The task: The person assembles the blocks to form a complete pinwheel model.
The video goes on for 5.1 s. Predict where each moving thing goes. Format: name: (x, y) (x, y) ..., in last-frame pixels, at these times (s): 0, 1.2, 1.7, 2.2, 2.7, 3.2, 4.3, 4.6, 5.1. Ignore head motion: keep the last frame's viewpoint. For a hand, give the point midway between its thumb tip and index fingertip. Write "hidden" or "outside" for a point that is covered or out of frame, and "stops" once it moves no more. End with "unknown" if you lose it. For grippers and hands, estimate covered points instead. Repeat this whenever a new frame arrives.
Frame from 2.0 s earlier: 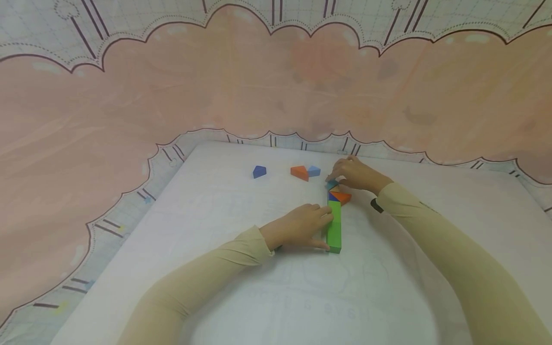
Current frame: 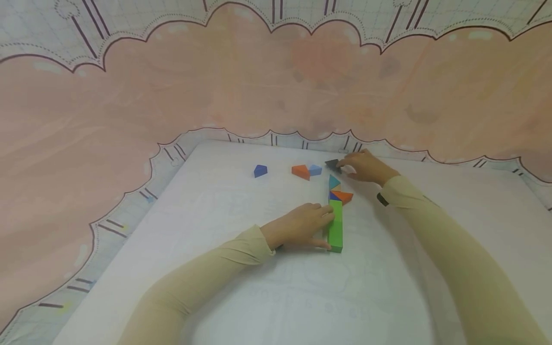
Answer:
left hand: (326, 235) (326, 233) (327, 232) (325, 229) (314, 209) (304, 172) (307, 168) (308, 169) (312, 171)
right hand: (337, 172) (333, 176) (332, 217) (329, 224) stops

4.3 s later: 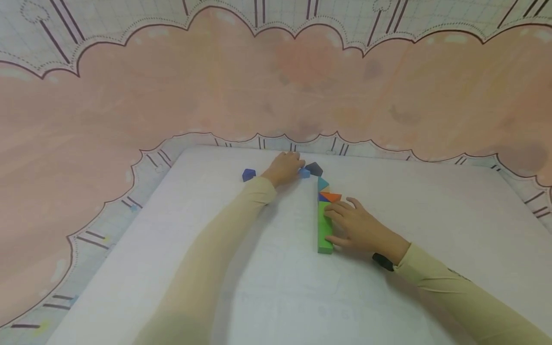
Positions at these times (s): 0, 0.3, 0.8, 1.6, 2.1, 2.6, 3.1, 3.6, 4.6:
light blue block: (304, 173) (302, 178) (303, 177) (305, 181) (308, 186) (312, 192) stops
left hand: (295, 170) (296, 172) (300, 173) (300, 177) (302, 184) (304, 190) (305, 192) (304, 192) (305, 186)

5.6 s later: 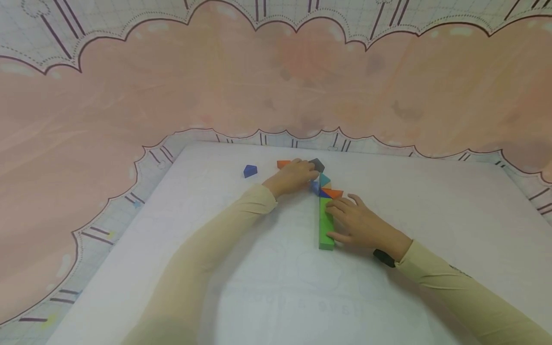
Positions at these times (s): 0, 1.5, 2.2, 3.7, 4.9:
orange block: (283, 164) (283, 164) (286, 168) (305, 188) (311, 186)
left hand: (306, 181) (308, 182) (281, 166) (300, 184) (305, 184)

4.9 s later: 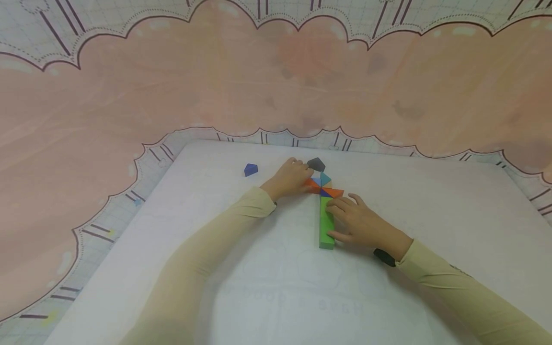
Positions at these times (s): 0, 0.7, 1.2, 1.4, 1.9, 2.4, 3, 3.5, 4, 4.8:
dark blue block: (251, 170) (251, 170) (251, 170) (251, 169) (258, 174) (283, 192) (307, 200) (313, 198) (317, 197) (317, 196)
left hand: (306, 183) (293, 177) (253, 169) (245, 168) (251, 173) (275, 190) (302, 196) (309, 194) stops

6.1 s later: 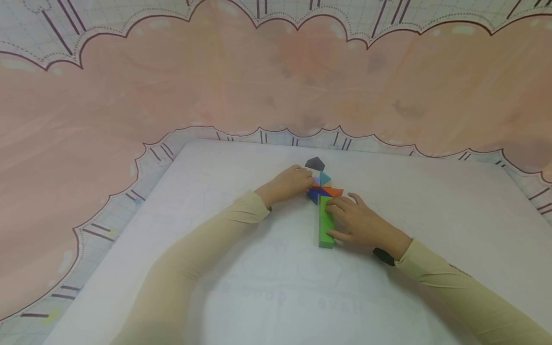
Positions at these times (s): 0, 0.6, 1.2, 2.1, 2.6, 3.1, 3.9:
dark gray block: (316, 163) (316, 163) (317, 164) (311, 170) (309, 171) (295, 172) (285, 190)
left hand: (302, 187) (298, 175) (308, 160) (301, 163) (300, 169) (286, 172) (276, 189)

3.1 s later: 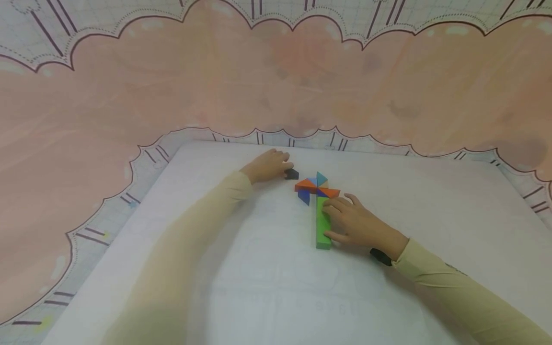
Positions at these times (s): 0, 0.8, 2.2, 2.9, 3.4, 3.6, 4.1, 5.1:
dark gray block: (292, 173) (281, 191) (307, 207) (306, 202) (307, 203) (310, 202) stops
left hand: (283, 173) (272, 190) (300, 208) (295, 206) (294, 207) (297, 205) (296, 201) (297, 188)

